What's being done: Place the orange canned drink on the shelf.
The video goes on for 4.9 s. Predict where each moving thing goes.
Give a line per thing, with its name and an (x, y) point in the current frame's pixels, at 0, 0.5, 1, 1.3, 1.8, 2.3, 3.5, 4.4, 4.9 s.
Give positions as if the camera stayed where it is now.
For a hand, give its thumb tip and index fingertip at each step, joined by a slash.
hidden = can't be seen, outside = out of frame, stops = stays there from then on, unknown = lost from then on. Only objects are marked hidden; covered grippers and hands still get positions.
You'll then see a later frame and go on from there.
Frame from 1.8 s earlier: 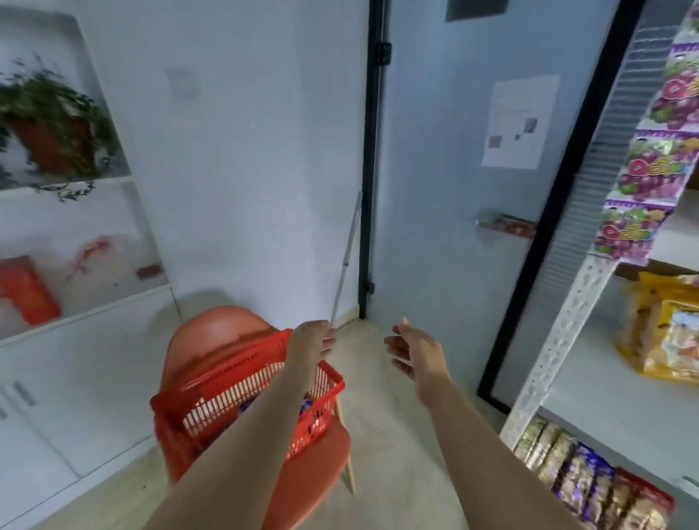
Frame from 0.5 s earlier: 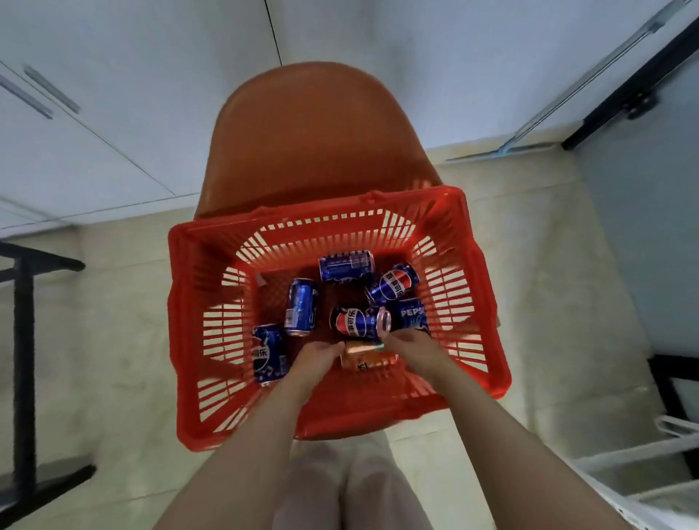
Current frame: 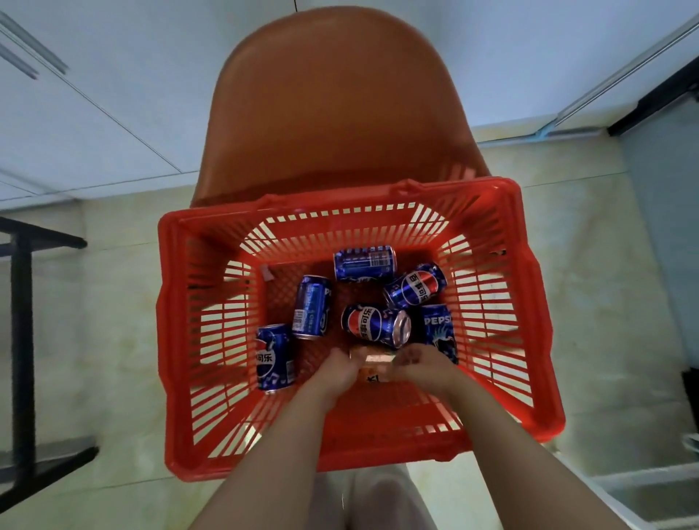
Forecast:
orange Mirinda can: (375, 366) (366, 355) (459, 386) hidden hidden hidden hidden hidden hidden
left hand: (369, 343)/(359, 353) (351, 331)/(320, 311) unknown
right hand: (378, 371)/(391, 361) (379, 348)/(403, 343) (595, 456)/(509, 296) unknown

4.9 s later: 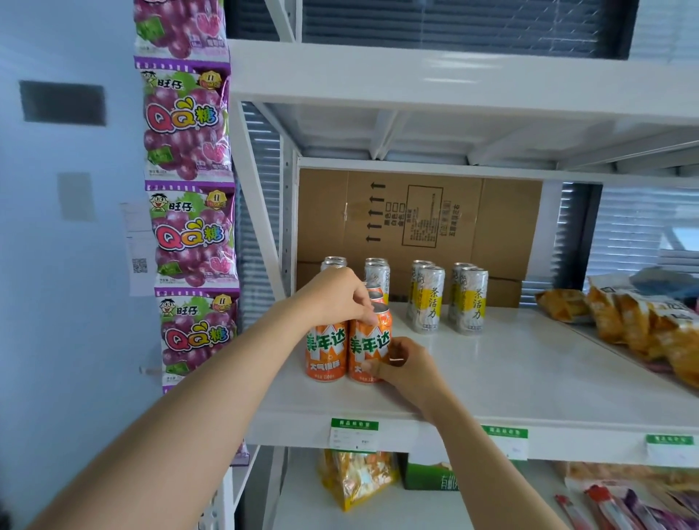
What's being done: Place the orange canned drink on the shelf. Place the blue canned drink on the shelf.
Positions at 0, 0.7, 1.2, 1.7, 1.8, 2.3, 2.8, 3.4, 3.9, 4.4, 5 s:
left hand: (378, 316)/(374, 316) (345, 274)/(345, 275) (279, 364)/(286, 364) outside outside unknown
right hand: (359, 363)/(376, 347) (396, 334)/(398, 331) (344, 401)/(330, 405) outside outside unknown

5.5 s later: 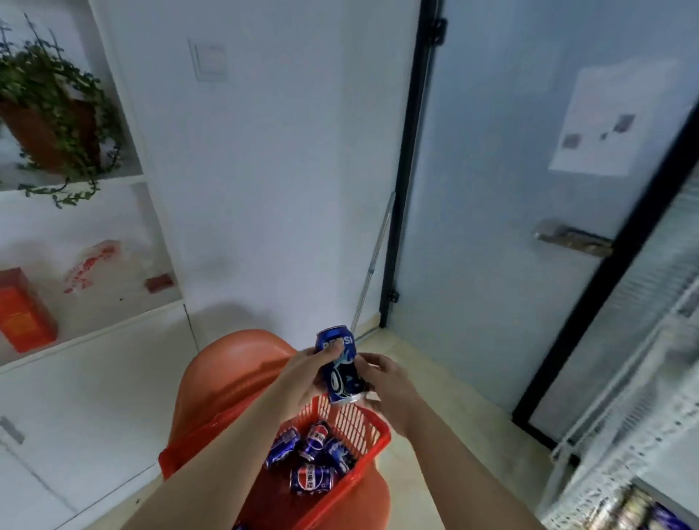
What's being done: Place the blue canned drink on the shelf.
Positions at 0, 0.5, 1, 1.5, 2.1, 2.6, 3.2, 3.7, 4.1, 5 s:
blue Pepsi can: (341, 365) outside outside outside outside outside outside outside outside outside
left hand: (344, 349)/(342, 356) outside outside outside outside outside outside outside outside outside
right hand: (354, 359)/(352, 360) outside outside outside outside outside outside outside outside outside

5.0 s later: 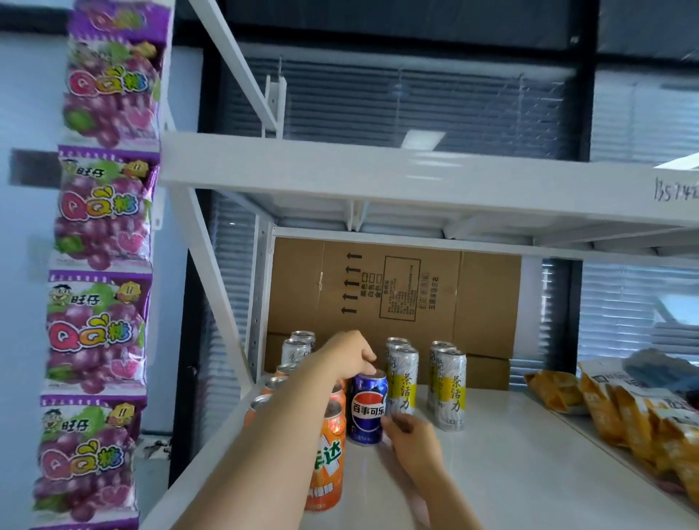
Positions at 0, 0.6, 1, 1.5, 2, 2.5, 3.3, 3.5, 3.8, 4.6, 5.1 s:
left hand: (373, 371)/(374, 355) (301, 343)/(310, 342) (215, 451)/(232, 455) unknown
right hand: (381, 423)/(381, 426) (376, 404)/(359, 421) (335, 490)/(315, 506) outside unknown

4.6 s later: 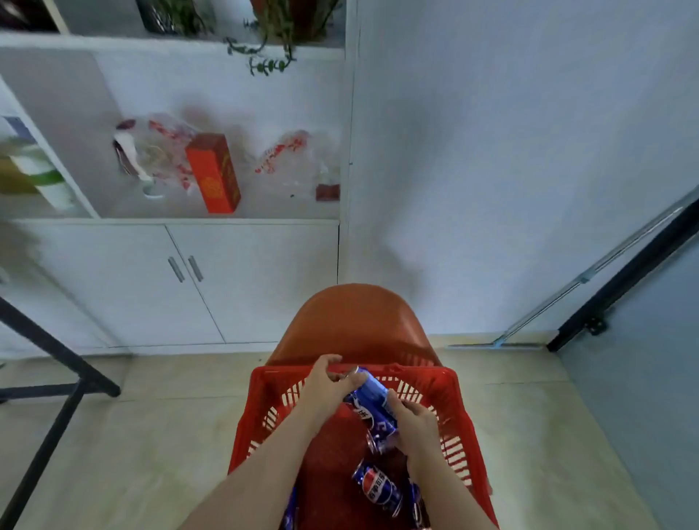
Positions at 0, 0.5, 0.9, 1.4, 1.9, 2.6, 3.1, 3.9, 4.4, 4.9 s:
blue Pepsi can: (371, 401) (437, 431) hidden hidden hidden hidden hidden hidden hidden hidden
left hand: (365, 374)/(346, 364) (460, 397)/(423, 375) unknown
right hand: (385, 393)/(384, 408) (416, 513)/(429, 494) unknown

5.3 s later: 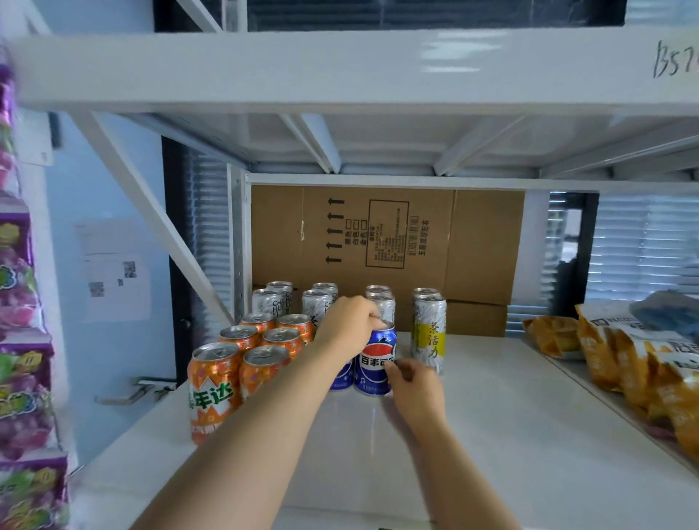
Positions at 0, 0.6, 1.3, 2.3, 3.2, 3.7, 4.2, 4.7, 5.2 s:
left hand: (380, 319)/(378, 316) (353, 311)/(359, 313) unknown

